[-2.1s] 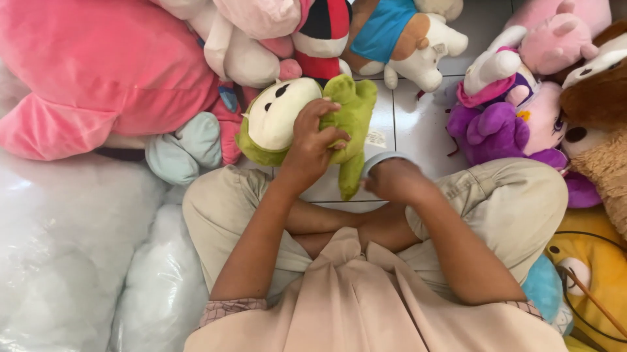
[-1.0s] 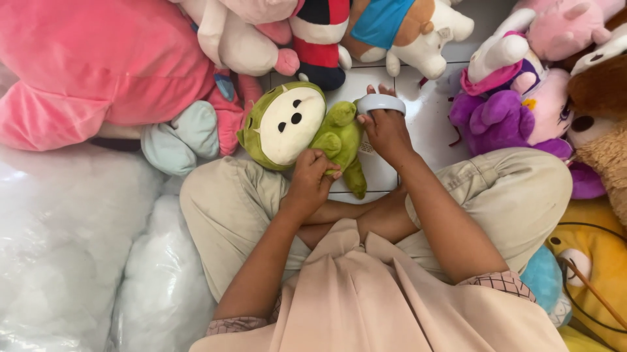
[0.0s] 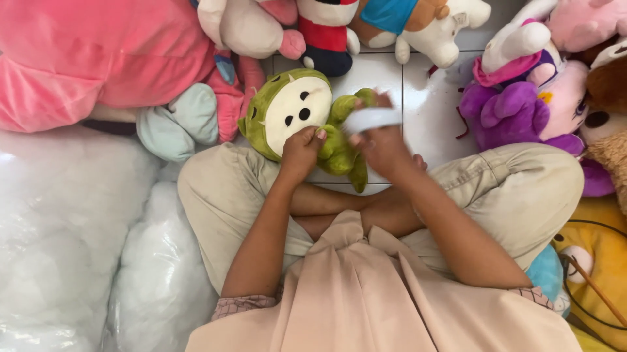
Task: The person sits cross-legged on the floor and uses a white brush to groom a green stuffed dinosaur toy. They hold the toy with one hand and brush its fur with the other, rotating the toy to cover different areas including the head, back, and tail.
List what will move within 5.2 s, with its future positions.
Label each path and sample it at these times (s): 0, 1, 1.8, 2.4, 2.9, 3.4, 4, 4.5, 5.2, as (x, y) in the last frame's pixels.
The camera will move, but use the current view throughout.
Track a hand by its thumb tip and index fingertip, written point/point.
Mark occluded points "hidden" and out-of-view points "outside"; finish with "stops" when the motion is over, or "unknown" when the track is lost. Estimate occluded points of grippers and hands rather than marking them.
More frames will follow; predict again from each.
green stuffed dinosaur toy: (312, 123) (310, 133) (320, 133) (322, 134) (322, 134) (356, 97) (354, 121) (343, 130) (352, 142)
white brush with loop handle: (372, 120) (387, 97) (380, 115) (367, 110) (379, 102) (435, 86) (411, 83) (405, 85) (349, 126)
left hand: (321, 134)/(325, 136) (332, 169)/(328, 160) (348, 166)/(350, 167) (345, 170)/(350, 171) (341, 173)/(344, 162) (330, 81)/(324, 88) (335, 99)/(320, 107) (320, 94)/(305, 97) (312, 107)/(301, 125)
right hand: (352, 137)/(356, 105) (368, 101)/(375, 76) (367, 134)/(373, 130) (356, 126)/(359, 124) (370, 108)/(369, 110) (447, 77)/(440, 67) (369, 96)/(415, 69) (375, 105)/(393, 79) (331, 141)/(326, 109)

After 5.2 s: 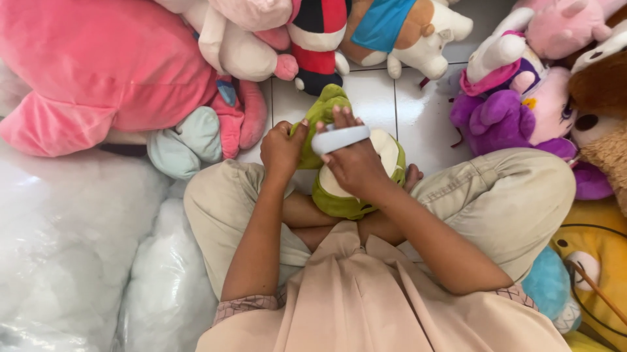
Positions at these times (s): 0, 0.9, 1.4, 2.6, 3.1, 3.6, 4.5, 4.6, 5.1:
green stuffed dinosaur toy: (345, 154) (342, 157) (340, 156) (337, 164) (337, 163) (336, 171) (339, 128) (335, 129) (327, 126)
white brush with loop handle: (340, 139) (340, 132) (358, 115) (346, 131) (363, 110) (340, 134) (381, 113) (375, 113) (346, 128)
left hand: (305, 123)/(297, 140) (321, 152)/(315, 157) (318, 160)/(326, 159) (318, 128)/(306, 122) (314, 154)/(306, 156) (307, 171)/(301, 182) (340, 190)/(332, 193) (340, 194)/(327, 194) (302, 173)/(309, 185)
right hand: (324, 154)/(318, 124) (319, 148)/(318, 120) (336, 130)/(341, 125) (328, 148)/(328, 139) (355, 125)/(360, 129) (329, 146)/(325, 148) (368, 123)/(375, 135) (360, 125)/(367, 135) (322, 149)/(326, 137)

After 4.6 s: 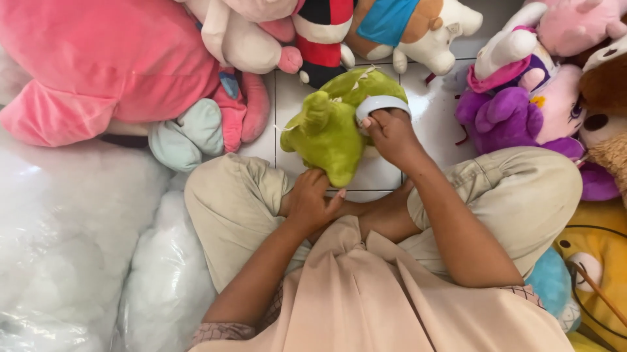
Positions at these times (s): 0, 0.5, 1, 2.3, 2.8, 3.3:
white brush with loop handle: (380, 108) (350, 122) (377, 102) (318, 159) (329, 155) (346, 138)
left hand: (343, 189)/(330, 189) (305, 168)/(311, 179) (303, 173)/(310, 180) (278, 149)/(276, 143) (288, 155)/(287, 148) (280, 151)/(276, 143)
right hand: (364, 119)/(371, 130) (325, 143)/(330, 131) (352, 116)/(356, 98) (293, 178)/(290, 143) (303, 173)/(304, 137) (319, 149)/(326, 138)

